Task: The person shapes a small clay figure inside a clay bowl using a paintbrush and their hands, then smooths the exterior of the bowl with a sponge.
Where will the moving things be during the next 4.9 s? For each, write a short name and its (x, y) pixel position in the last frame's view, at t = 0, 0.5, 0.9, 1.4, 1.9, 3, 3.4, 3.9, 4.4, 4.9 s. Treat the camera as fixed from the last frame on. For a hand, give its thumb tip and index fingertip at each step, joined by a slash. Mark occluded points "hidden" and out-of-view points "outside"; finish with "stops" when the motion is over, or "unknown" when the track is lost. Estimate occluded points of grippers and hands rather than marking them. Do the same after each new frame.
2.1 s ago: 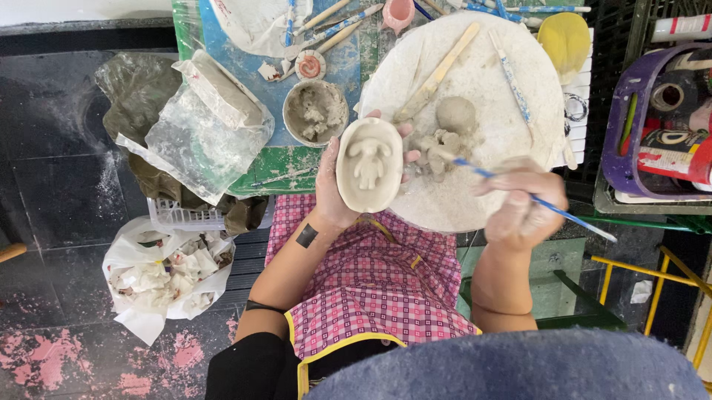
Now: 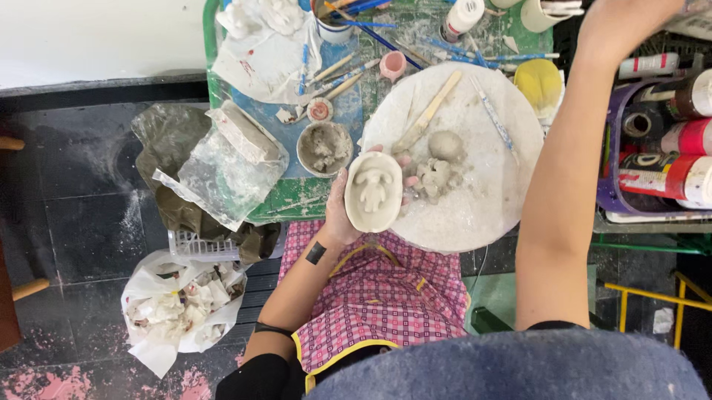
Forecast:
blue-handled paintbrush: hidden (470, 185) (454, 183) (462, 184) (507, 171) (361, 115) (354, 121) (479, 137) (461, 190) (446, 199)

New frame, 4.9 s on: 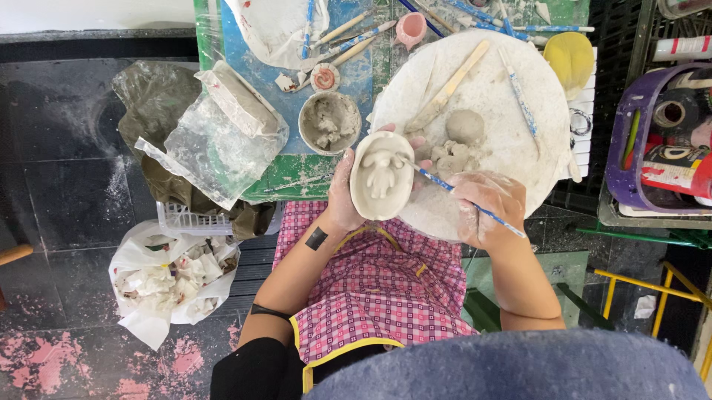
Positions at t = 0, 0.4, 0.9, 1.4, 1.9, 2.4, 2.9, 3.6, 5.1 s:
blue-handled paintbrush: (461, 196) (449, 211) (490, 182) (457, 159) (459, 155) (426, 215) (453, 211) (432, 209) (466, 204)
right hand: (459, 192)/(460, 189) (447, 205)/(450, 200) (493, 176)/(487, 170) (458, 151)/(454, 154) (443, 149)/(445, 143) (415, 222)/(423, 211) (436, 212)/(449, 203) (420, 211)/(426, 198) (456, 198)/(463, 197)

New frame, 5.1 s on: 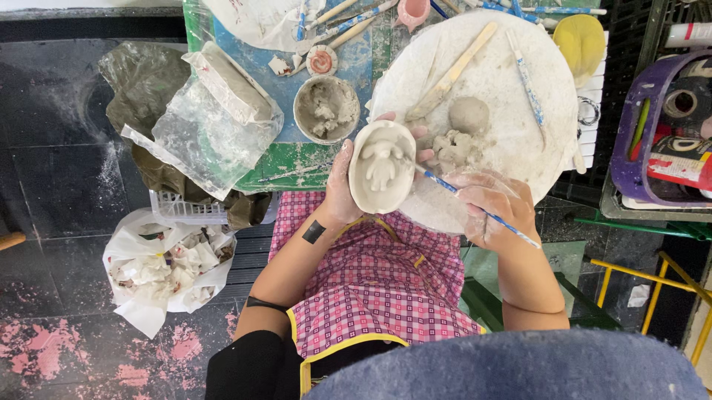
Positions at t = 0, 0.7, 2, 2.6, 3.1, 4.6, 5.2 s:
blue-handled paintbrush: (469, 199) (481, 191) (462, 204) (506, 183) (472, 196) (473, 185) (453, 211)
right hand: (459, 192)/(466, 191) (477, 181)/(476, 180) (454, 199)/(456, 191) (520, 194)/(524, 179) (484, 204)/(484, 192) (477, 189)/(475, 181) (453, 207)/(455, 206)

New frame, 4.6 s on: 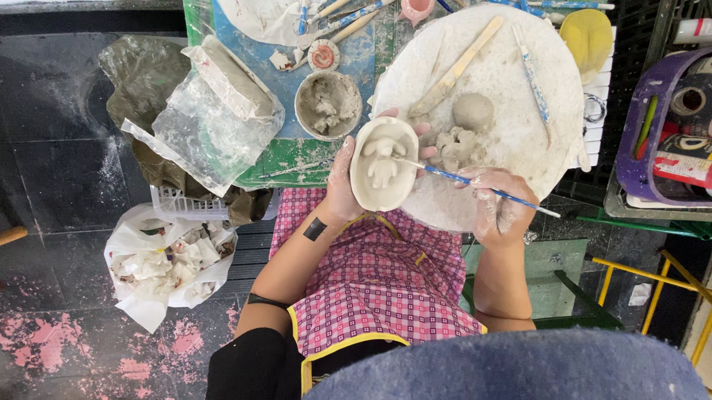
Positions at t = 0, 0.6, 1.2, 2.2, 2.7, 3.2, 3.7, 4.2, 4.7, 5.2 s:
blue-handled paintbrush: (476, 186) (456, 211) (470, 197) (465, 157) (477, 152) (463, 170) (452, 197) (467, 197) (465, 193) (475, 184)
right hand: (481, 189)/(479, 182) (456, 208)/(458, 207) (474, 196)/(473, 195) (478, 149)/(479, 150) (495, 143)/(496, 146) (481, 165)/(486, 165) (450, 196)/(469, 194) (472, 195)/(487, 193) (468, 186)/(480, 189) (484, 178)/(490, 179)

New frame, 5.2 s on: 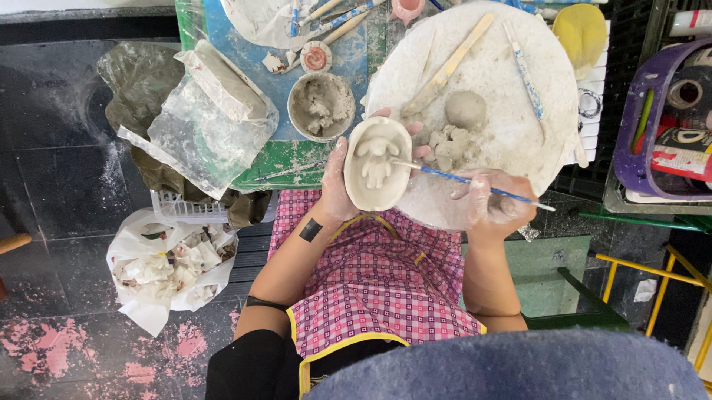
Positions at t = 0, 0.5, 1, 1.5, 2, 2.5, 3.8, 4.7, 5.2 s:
blue-handled paintbrush: (472, 183) (456, 184) (453, 185) (457, 187) (439, 197) (460, 197) (452, 183) (475, 193) (451, 200)
right hand: (481, 177)/(487, 178) (465, 178)/(471, 180) (460, 177)/(467, 180) (465, 179)/(471, 180) (434, 195)/(454, 196) (459, 199)/(472, 195) (463, 179)/(468, 177) (490, 189)/(490, 184) (441, 195)/(452, 190)

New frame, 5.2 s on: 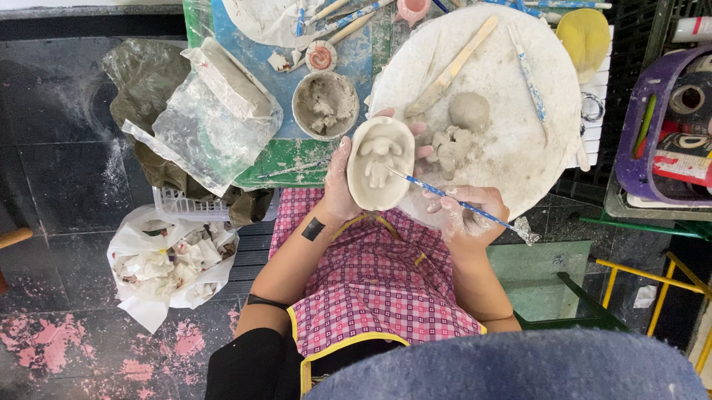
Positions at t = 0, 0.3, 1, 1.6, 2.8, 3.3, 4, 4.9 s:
oval clay bowl with small figure: (380, 163) (381, 164) (379, 163) (378, 163) (387, 185) (394, 187) (416, 185) (491, 180)
blue-handled paintbrush: (454, 201) (427, 211) (456, 213) (445, 189) (465, 156) (465, 146) (491, 150) (554, 133)
left hand: (342, 132)/(394, 107) (343, 133)/(395, 107) (341, 132)/(393, 107) (355, 156)/(390, 107) (372, 200)/(400, 147) (386, 207)/(410, 151) (415, 218)/(430, 152) (487, 234)/(519, 145)
right hand: (444, 196)/(455, 192) (413, 210)/(429, 205) (444, 208)/(444, 203) (416, 205)/(432, 207) (421, 181)/(450, 178) (419, 170)/(453, 173) (442, 190)/(478, 173) (503, 212)/(538, 166)

